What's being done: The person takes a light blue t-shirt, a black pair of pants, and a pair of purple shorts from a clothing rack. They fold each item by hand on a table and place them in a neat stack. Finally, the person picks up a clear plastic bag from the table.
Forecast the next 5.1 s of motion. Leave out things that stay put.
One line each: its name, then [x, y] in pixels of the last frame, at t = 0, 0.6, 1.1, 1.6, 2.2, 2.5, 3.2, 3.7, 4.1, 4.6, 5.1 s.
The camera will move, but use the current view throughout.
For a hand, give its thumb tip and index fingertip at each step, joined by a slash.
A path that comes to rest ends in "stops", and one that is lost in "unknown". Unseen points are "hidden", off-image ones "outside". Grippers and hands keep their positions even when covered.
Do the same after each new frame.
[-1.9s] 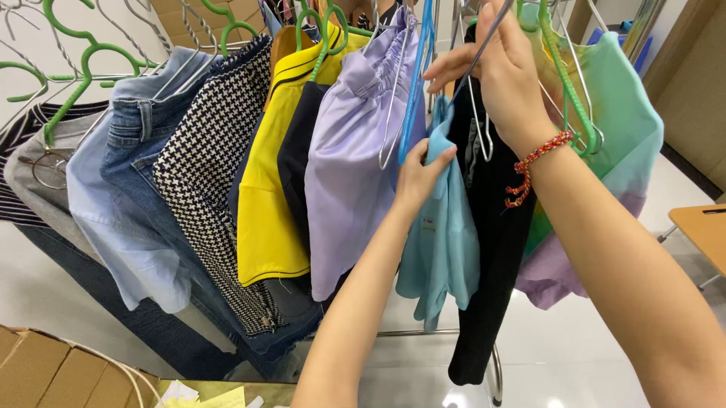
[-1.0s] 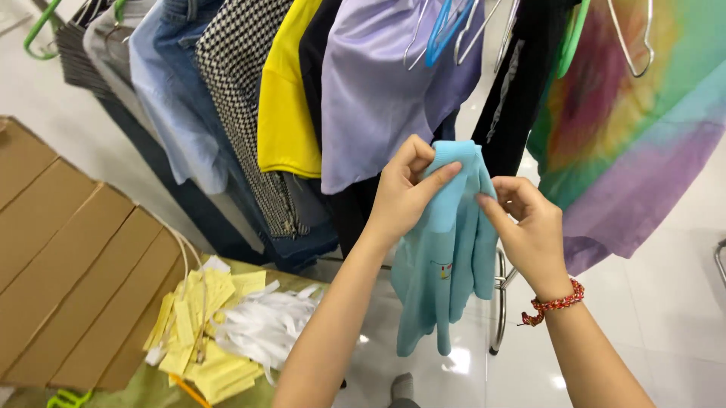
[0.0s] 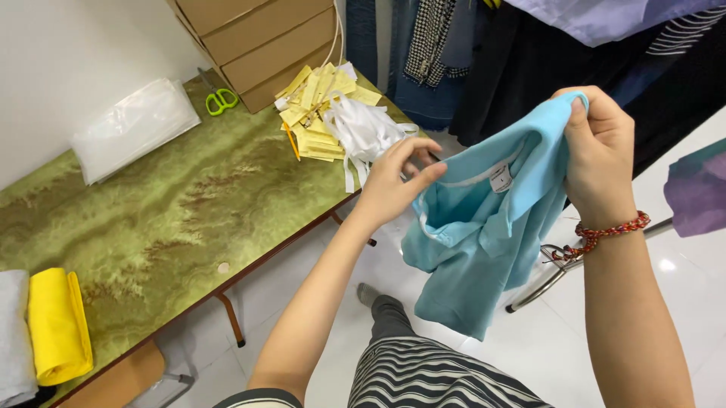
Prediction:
light blue polo t-shirt: [490, 221] [472, 190] [481, 209] [487, 218] [489, 229] [465, 243] [458, 230] [466, 231] [482, 232] [502, 222] [506, 223]
left hand: [441, 165]/[439, 154] [397, 164]/[409, 147] [403, 180]/[422, 169] [400, 217]/[411, 212] [395, 193]/[411, 192] [406, 210]/[423, 201] [474, 211]/[475, 191] [471, 193]/[487, 180] [457, 202]/[466, 191] [448, 251]/[437, 243] [434, 248]/[423, 253]
right hand: [572, 96]/[552, 106] [568, 97]/[552, 102] [576, 116]/[570, 141] [550, 131]/[544, 128] [582, 154]/[575, 172] [548, 173]/[539, 179] [477, 203]/[468, 194] [488, 205]/[499, 143] [494, 194]/[500, 165] [535, 173]/[539, 151] [557, 179]/[558, 157]

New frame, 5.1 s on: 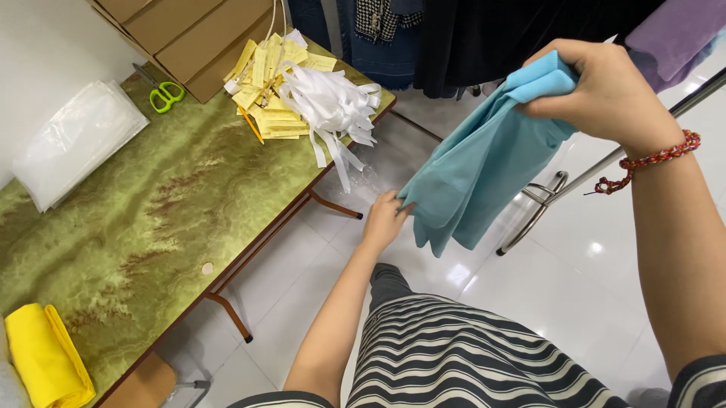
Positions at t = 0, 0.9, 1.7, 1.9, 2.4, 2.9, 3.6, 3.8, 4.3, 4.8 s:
light blue polo t-shirt: [482, 164] [406, 202] [189, 333] [123, 314] [108, 231] [168, 226] [167, 224] [155, 223] [146, 218] [147, 218]
left hand: [416, 205]/[407, 213] [300, 243]/[294, 238] outside outside outside [61, 271]/[55, 271] [80, 256]/[58, 252] [84, 261]/[56, 256] [98, 266]/[58, 262] [94, 268]/[56, 263]
right hand: [525, 106]/[522, 83] [469, 142]/[464, 125] [204, 225]/[188, 216] [110, 209]/[100, 196] [57, 143]/[63, 135] [144, 164]/[150, 155] [178, 152]/[189, 142] [174, 146]/[173, 125] [105, 267]/[110, 251] [124, 275]/[103, 233]

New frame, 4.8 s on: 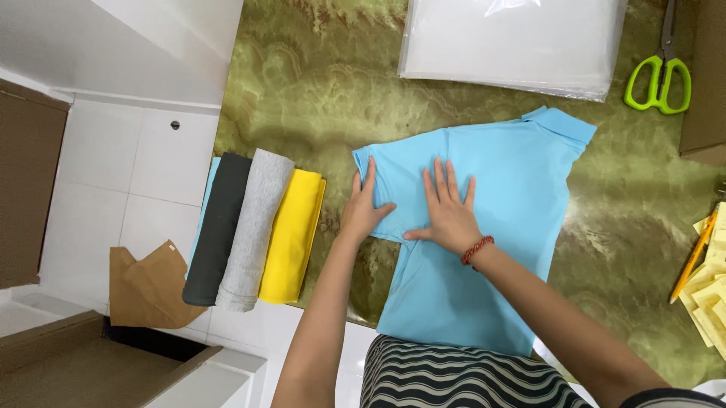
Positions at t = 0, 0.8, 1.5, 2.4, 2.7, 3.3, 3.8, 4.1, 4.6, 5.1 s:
light blue polo t-shirt: [482, 227] [485, 238] [486, 239] [482, 227] [481, 241] [482, 248] [482, 251] [477, 250] [473, 269] [475, 272]
left hand: [392, 208]/[369, 158] [452, 259]/[463, 229] [407, 246]/[412, 219] [452, 143]/[460, 134] [451, 146]/[459, 144] [528, 184]/[522, 152] [496, 186]/[492, 154] [474, 164]/[476, 151] [454, 206]/[458, 207] [454, 205]/[461, 180]
right hand: [402, 238]/[424, 170] [462, 225]/[466, 212] [468, 263]/[516, 236] [608, 112]/[569, 130] [541, 167]/[547, 157] [545, 183]/[570, 163] [536, 182]/[553, 142] [530, 200]/[536, 169] [546, 220]/[533, 202] [533, 225]/[552, 208]

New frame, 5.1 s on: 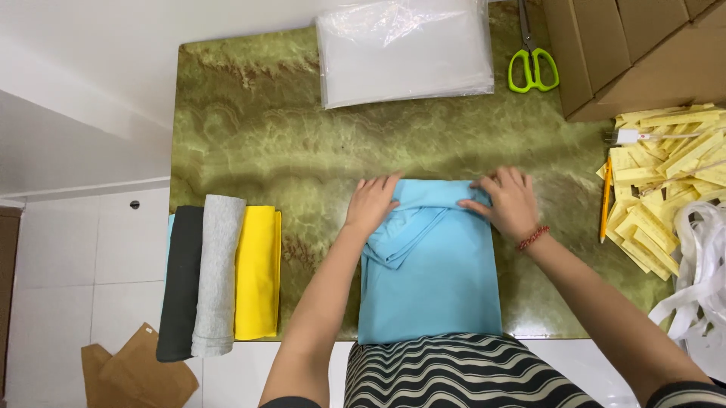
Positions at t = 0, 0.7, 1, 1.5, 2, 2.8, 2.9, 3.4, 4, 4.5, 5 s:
light blue polo t-shirt: [430, 258] [430, 264] [429, 274] [428, 280] [429, 281] [425, 292] [426, 290] [426, 286] [424, 259] stops
left hand: [397, 204]/[396, 180] [394, 205]/[390, 195] [380, 216]/[395, 201] [394, 235]/[390, 209] [381, 237]/[382, 209] [374, 270]/[377, 250] [375, 266]/[380, 249] [382, 275]/[363, 241] [360, 207]/[360, 188] [372, 232]/[367, 207] [367, 207]/[365, 201]
right hand: [465, 202]/[475, 185] [459, 215]/[465, 192] [461, 208]/[454, 196] [457, 248]/[445, 211] [446, 258]/[453, 222] [449, 271]/[450, 233] [450, 262]/[451, 231] [447, 266]/[446, 232] [481, 183]/[472, 170] [430, 227]/[435, 196] [430, 220]/[430, 182]

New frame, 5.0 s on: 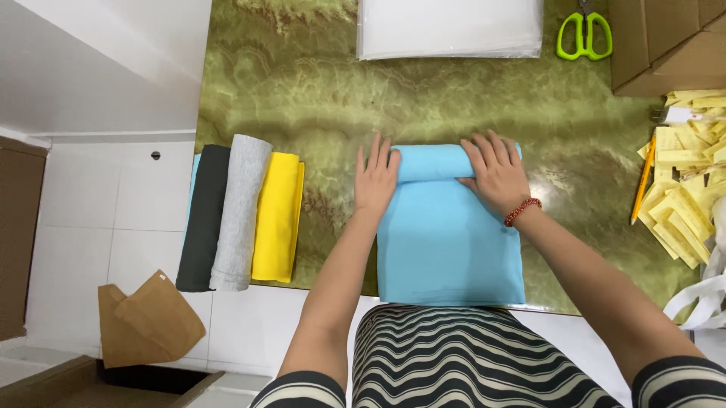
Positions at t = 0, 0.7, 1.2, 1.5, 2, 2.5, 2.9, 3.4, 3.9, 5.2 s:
light blue polo t-shirt: [449, 221] [451, 225] [452, 236] [454, 239] [441, 211] [441, 228] [435, 203] [431, 213] [433, 202] [303, 190]
left hand: [394, 162]/[394, 155] [396, 181]/[395, 172] [409, 208]/[398, 204] [415, 222]/[403, 187] [402, 190]/[398, 170] [399, 223]/[412, 200] [393, 211]/[389, 168] [409, 228]/[398, 183] [397, 222]/[397, 184] [291, 246]/[239, 227]
right hand: [458, 180]/[464, 140] [467, 181]/[464, 150] [471, 203]/[468, 187] [461, 209]/[468, 161] [455, 193]/[463, 154] [458, 209]/[468, 185] [449, 202]/[451, 168] [449, 212]/[448, 185] [454, 207]/[454, 171] [339, 161]/[342, 124]

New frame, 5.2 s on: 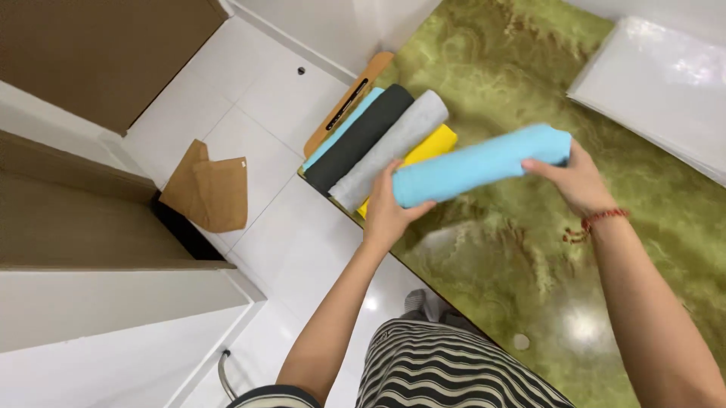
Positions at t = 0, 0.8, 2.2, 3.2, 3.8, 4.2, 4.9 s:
light blue polo t-shirt: [481, 165] [376, 118] [427, 140] hidden hidden hidden hidden
left hand: [433, 203]/[399, 160] [376, 157]/[351, 138] outside/[595, 381] unknown
right hand: [523, 163]/[540, 136] [476, 146]/[497, 133] outside unknown

